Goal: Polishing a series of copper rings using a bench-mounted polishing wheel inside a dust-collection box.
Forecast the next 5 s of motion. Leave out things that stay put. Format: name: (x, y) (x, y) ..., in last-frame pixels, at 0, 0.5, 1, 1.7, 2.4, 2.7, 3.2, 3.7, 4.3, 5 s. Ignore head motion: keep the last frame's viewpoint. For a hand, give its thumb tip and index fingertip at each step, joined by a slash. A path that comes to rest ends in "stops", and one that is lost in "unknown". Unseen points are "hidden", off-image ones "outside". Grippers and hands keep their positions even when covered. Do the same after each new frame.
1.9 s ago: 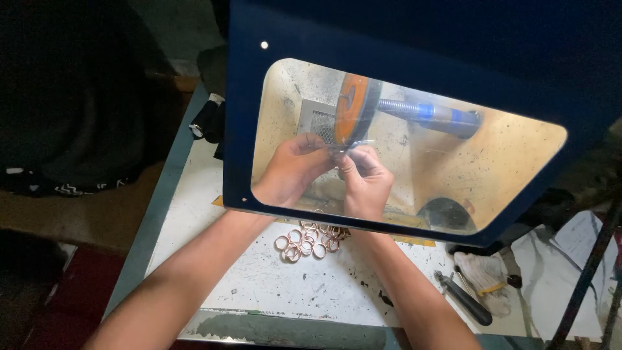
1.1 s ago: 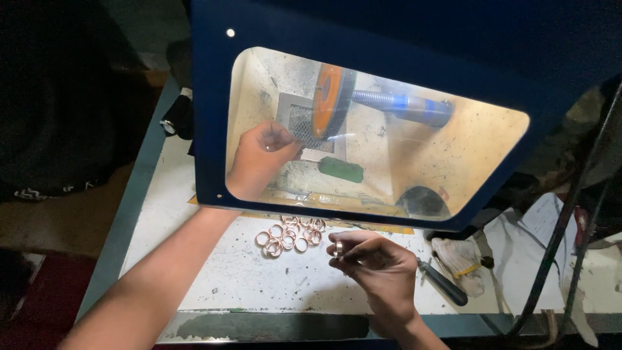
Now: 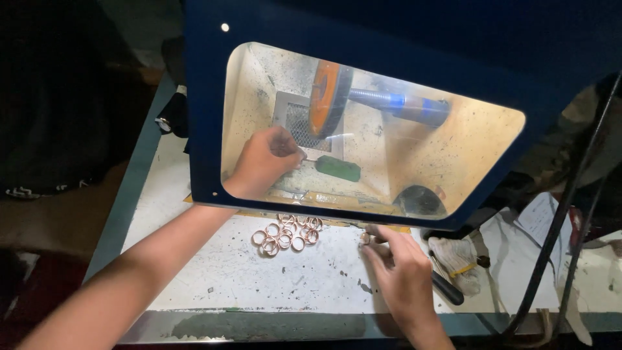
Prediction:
copper ring: (365, 237) hidden hidden (381, 231) stops
left hand: (302, 156)/(298, 152) (304, 158)/(300, 154) (304, 161)/(302, 155) (309, 151)/(309, 140) (307, 141)/(302, 134) (309, 145)/(306, 131) (313, 132)/(308, 124) (314, 146)/(313, 137) (314, 146)/(310, 136) (313, 147)/(309, 141)
right hand: (363, 252)/(372, 229) (333, 241)/(327, 215) (305, 225)/(307, 225) (309, 158)/(313, 143) (312, 143)/(307, 145) (310, 147)/(311, 140) (305, 143)/(302, 136) (313, 155)/(310, 145) (307, 155)/(307, 144) (313, 153)/(309, 146)

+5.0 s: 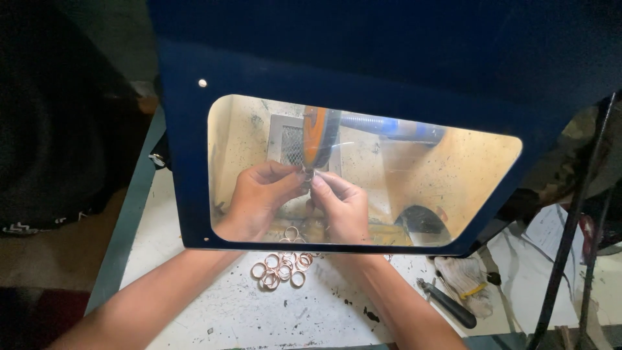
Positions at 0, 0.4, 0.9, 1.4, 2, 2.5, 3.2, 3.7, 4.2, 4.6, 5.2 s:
copper ring: (307, 175) (285, 164) (281, 164) (283, 164) (284, 163) (282, 164) (281, 165) (299, 169) (302, 169) (306, 179) (304, 180)
left hand: (308, 176)/(304, 170) (289, 163)/(281, 151) (285, 161)/(280, 150) (286, 163)/(281, 152) (286, 165)/(283, 152) (284, 164)/(281, 152) (287, 163)/(283, 153) (298, 170)/(293, 156) (303, 166)/(301, 159) (306, 179)/(303, 171) (307, 180)/(301, 171)
right hand: (309, 182)/(304, 173) (323, 167)/(319, 163) (280, 153)/(279, 123) (283, 163)/(279, 132) (313, 192)/(311, 175) (355, 172)/(355, 166) (287, 172)/(280, 133) (296, 173)/(296, 169) (305, 172)/(304, 165) (309, 184)/(303, 174) (307, 184)/(304, 173)

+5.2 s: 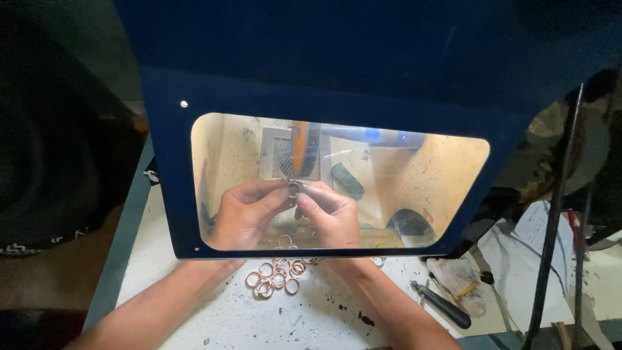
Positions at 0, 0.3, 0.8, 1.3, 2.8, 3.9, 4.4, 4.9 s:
left hand: (294, 190)/(289, 181) (295, 182)/(291, 180) (301, 185)/(287, 172) (298, 202)/(287, 172) (293, 180)/(286, 174) stops
right hand: (295, 194)/(293, 183) (304, 182)/(300, 178) (301, 186)/(299, 178) (289, 200)/(288, 186) (295, 190)/(293, 181) (295, 189)/(294, 178) (295, 183)/(292, 174) (295, 184)/(292, 176)

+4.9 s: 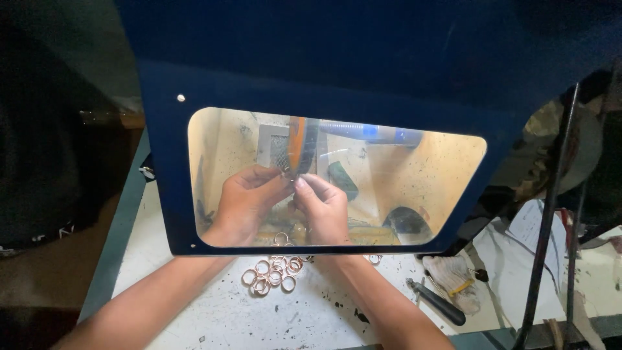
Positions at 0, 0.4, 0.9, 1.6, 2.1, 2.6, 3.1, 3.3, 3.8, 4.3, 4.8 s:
right hand: (291, 182)/(289, 173) (290, 193)/(295, 182) (300, 187)/(294, 180) (292, 192)/(287, 180) (282, 189)/(282, 179) (286, 186)/(286, 177) (293, 187)/(291, 177) (283, 194)/(284, 180) (287, 187)/(284, 177) stops

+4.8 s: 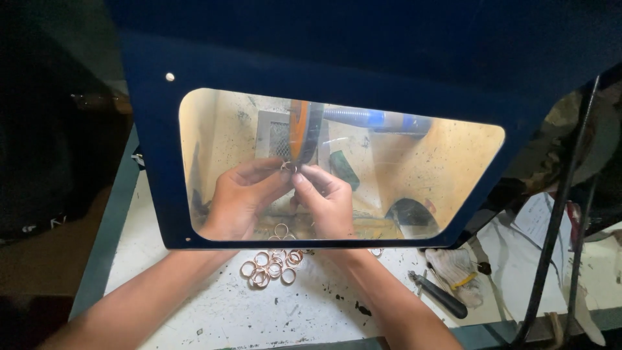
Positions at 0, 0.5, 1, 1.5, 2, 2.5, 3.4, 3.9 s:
copper ring: (289, 168) (292, 165) (292, 165) (290, 164) (276, 167) (280, 173) (272, 166) (270, 167)
green polishing compound bar: (344, 170) (344, 170) (344, 170) (344, 170) (339, 166) (334, 178) (285, 188) (288, 188)
left hand: (298, 174)/(289, 160) (287, 170)/(276, 153) (291, 170)/(270, 157) (290, 166)/(267, 157) (272, 168)/(257, 161) (275, 175)/(261, 169) (273, 171)/(262, 160) (270, 171)/(271, 160)
right hand: (291, 175)/(292, 164) (297, 171)/(299, 161) (295, 170)/(294, 163) (296, 168)/(294, 162) (334, 183)/(343, 163) (337, 190)/(341, 175) (287, 177)/(294, 161) (293, 177)/(300, 161)

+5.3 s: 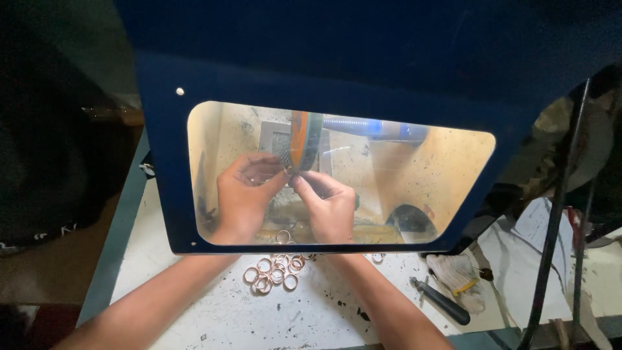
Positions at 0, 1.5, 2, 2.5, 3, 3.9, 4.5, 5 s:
copper ring: (291, 172) (297, 181) (292, 171) (293, 171) (294, 171) (300, 186) (295, 173) (295, 173)
left hand: (291, 173)/(275, 154) (297, 189)/(279, 167) (291, 182)/(276, 154) (291, 177)/(273, 151) (288, 178)/(272, 152) (297, 194)/(282, 167) (293, 179)/(268, 156) (295, 180)/(267, 156)
right hand: (292, 178)/(293, 169) (301, 183)/(301, 177) (299, 182)/(298, 173) (298, 178)/(297, 168) (296, 176)/(295, 169) (304, 186)/(303, 182) (296, 176)/(293, 165) (295, 176)/(291, 165)

